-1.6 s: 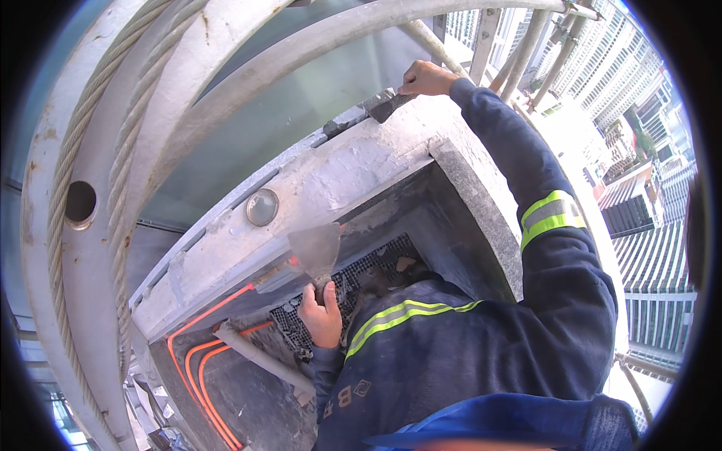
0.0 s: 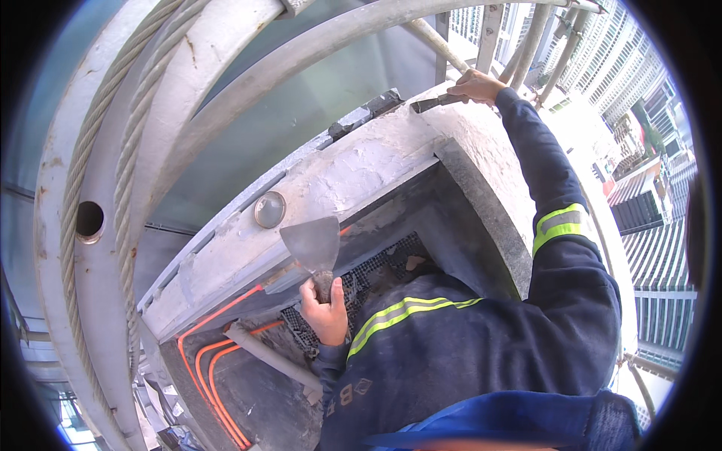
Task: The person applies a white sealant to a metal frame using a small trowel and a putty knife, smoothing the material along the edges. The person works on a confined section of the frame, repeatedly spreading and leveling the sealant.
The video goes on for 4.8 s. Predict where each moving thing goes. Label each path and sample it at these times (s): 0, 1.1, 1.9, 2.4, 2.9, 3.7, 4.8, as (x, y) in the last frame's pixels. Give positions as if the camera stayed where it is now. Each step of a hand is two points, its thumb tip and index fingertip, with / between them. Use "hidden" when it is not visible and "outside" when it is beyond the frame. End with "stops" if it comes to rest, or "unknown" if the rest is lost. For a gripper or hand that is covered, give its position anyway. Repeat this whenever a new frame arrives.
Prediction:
wide-blade putty knife: (318, 262) (321, 252) (294, 267) (292, 271) (296, 269) stops
narrow putty knife: (440, 100) (364, 238) (417, 88) (407, 95) (402, 100) (392, 105) (409, 97)
left hand: (333, 279)/(322, 279) (320, 266)/(336, 257) (292, 283)/(313, 290) (289, 281)/(309, 290) (293, 283)/(311, 292) (300, 283)/(314, 278) (300, 284)/(315, 287)
right hand: (448, 87)/(462, 99) (373, 267)/(373, 237) (427, 92)/(424, 92) (404, 102)/(399, 101) (398, 104)/(396, 109) (384, 117)/(383, 117) (404, 103)/(401, 105)

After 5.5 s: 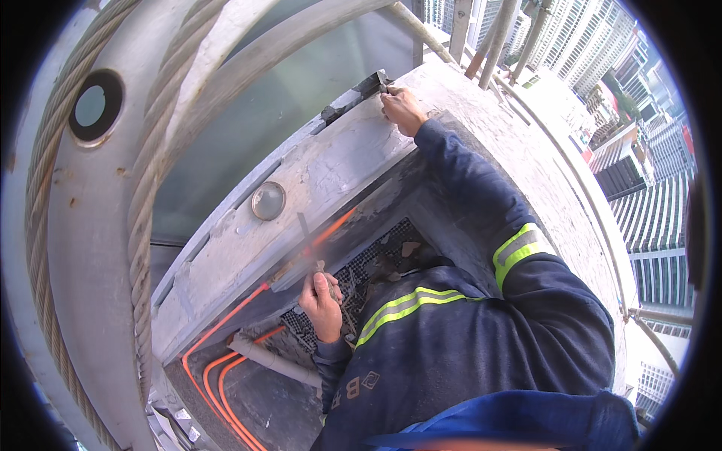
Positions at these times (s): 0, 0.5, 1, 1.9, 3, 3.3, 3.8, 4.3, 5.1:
wide-blade putty knife: (314, 256) (315, 256) (317, 242) (295, 254) (306, 260) (343, 267) (333, 268) (339, 264) (339, 262)
narrow putty knife: (384, 88) (364, 101) (320, 188) (329, 257) (347, 242) (375, 181) (406, 88) (392, 94) (397, 90)
left hand: (315, 272)/(330, 275) (315, 271)/(332, 279) (318, 266)/(330, 255) (309, 274)/(327, 280) (318, 283)/(295, 272) (341, 291)/(324, 276) (341, 287)/(322, 277) (348, 282)/(328, 274) (348, 280)/(329, 273)
right hand: (377, 98)/(376, 100) (360, 110)/(358, 116) (344, 197)/(328, 188) (354, 271)/(337, 245) (366, 258)/(355, 240) (397, 203)/(389, 180) (423, 97)/(408, 85) (414, 105)/(395, 95) (420, 99)/(399, 91)

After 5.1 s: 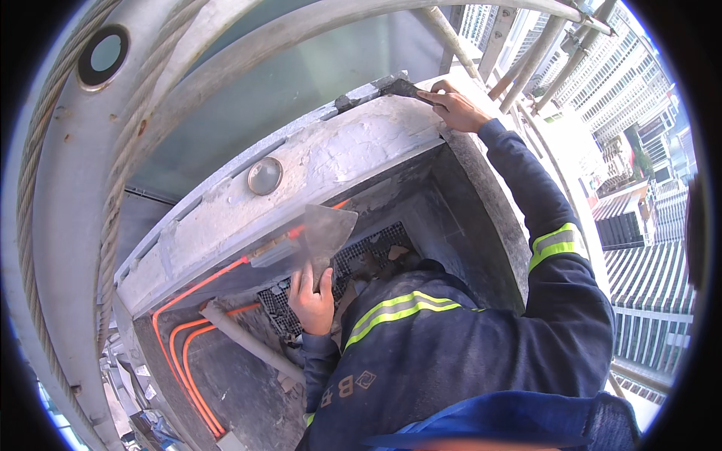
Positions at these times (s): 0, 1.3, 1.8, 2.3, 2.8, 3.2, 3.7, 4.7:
wide-blade putty knife: (322, 250) (316, 247) (331, 226) (322, 220) (329, 223) (304, 223) (282, 216) (341, 220)
narrow putty knife: (415, 94) (421, 99) (349, 202) (345, 229) (344, 219) (392, 122) (354, 151) (328, 222)
left hand: (327, 270)/(310, 260) (321, 267)/(321, 258) (323, 237)/(341, 232) (318, 239)/(336, 234) (317, 239)/(336, 240) (300, 242)/(314, 232) (279, 242)/(300, 233) (338, 254)/(318, 240)
right hand: (436, 107)/(417, 95) (448, 118)/(429, 101) (370, 236)/(357, 203) (367, 261)/(360, 225) (361, 245)/(350, 211) (405, 152)/(395, 129) (374, 180)/(352, 188) (356, 233)/(349, 235)

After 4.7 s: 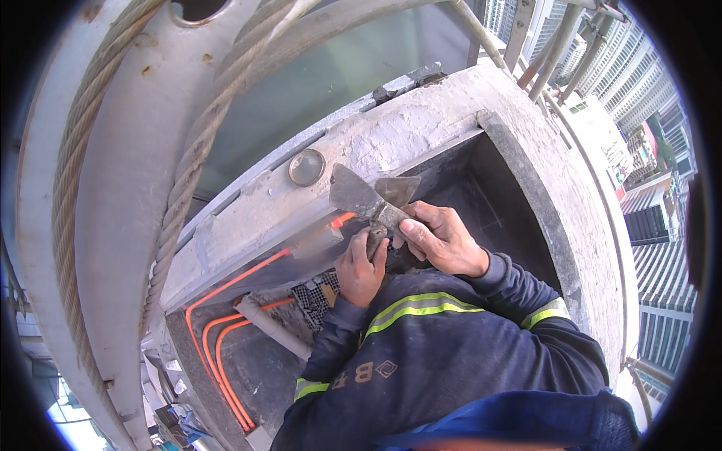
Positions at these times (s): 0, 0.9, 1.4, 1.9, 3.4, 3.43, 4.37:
wide-blade putty knife: (386, 209) (371, 235) (366, 226) (394, 227) (306, 416) (305, 414) (297, 449)
narrow putty knife: (378, 209) (465, 88) (475, 73) (490, 73) (315, 406) (312, 401) (280, 431)
left hand: (383, 243)/(363, 229) (380, 254)/(363, 247) (380, 244)/(364, 240) (406, 247)/(386, 240) (322, 420)/(328, 413) (323, 418)/(327, 410) (310, 450)/(305, 442)
right hand: (407, 218)/(398, 222) (478, 98)/(465, 87) (489, 72)/(479, 67) (494, 66)/(499, 75) (321, 404)/(301, 396) (319, 400)/(300, 392) (287, 425)/(296, 425)

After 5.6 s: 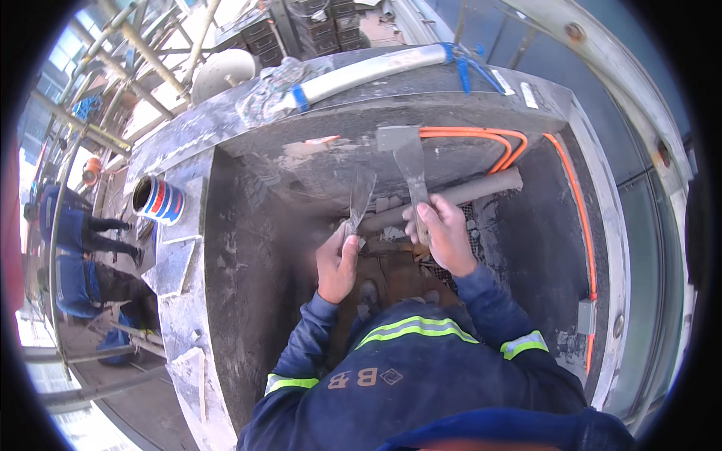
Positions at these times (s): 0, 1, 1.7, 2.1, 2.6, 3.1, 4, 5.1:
wide-blade putty knife: (354, 216) (416, 177) (419, 187) (425, 190) (417, 196) (423, 194) (399, 201) (404, 204)
narrow putty knife: (416, 186) (488, 197) (444, 211) (465, 191) (462, 192) (491, 214) (490, 189) (446, 201)
left hand: (353, 236)/(360, 235) (424, 200)/(405, 187) (431, 209)/(428, 199) (430, 216)/(426, 202) (430, 221)/(422, 214) (424, 214)/(415, 198) (400, 222)/(391, 215) (416, 218)/(409, 222)
right hand: (421, 209)/(411, 210) (488, 228)/(493, 202) (446, 248)/(453, 211) (469, 217)/(470, 192) (467, 215)/(467, 189) (497, 229)/(491, 200) (495, 202)/(491, 180) (453, 228)/(449, 199)

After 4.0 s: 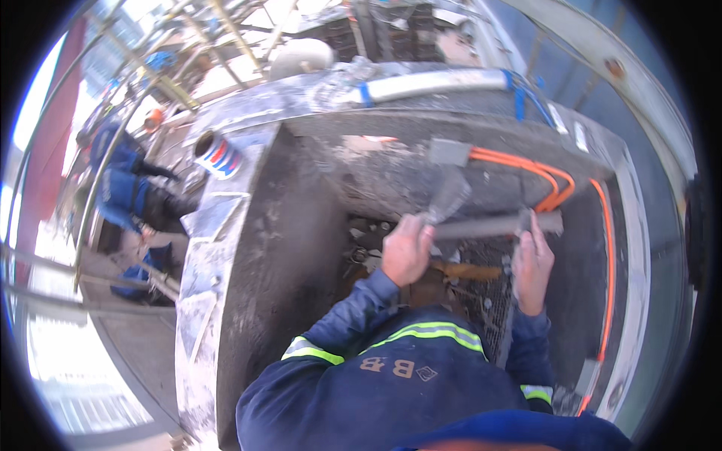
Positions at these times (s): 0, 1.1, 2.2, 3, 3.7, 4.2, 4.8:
wide-blade putty knife: (437, 211) (442, 216) (460, 213) (471, 235) (477, 240) (476, 240) (486, 231)
narrow putty knife: (525, 222) (479, 221) (528, 267) (533, 240) (513, 243) (497, 252) (505, 245)
left hand: (433, 230)/(426, 222) (449, 233)/(442, 236) (436, 217)/(451, 198) (468, 252)/(466, 252) (465, 257)/(469, 231) (470, 256)/(472, 233) (483, 247)/(482, 227)
right hand: (526, 235)/(528, 214) (478, 247)/(482, 220) (537, 297)/(538, 268) (543, 250)/(523, 250) (502, 263)/(523, 236) (484, 280)/(504, 254) (494, 271)/(512, 248)

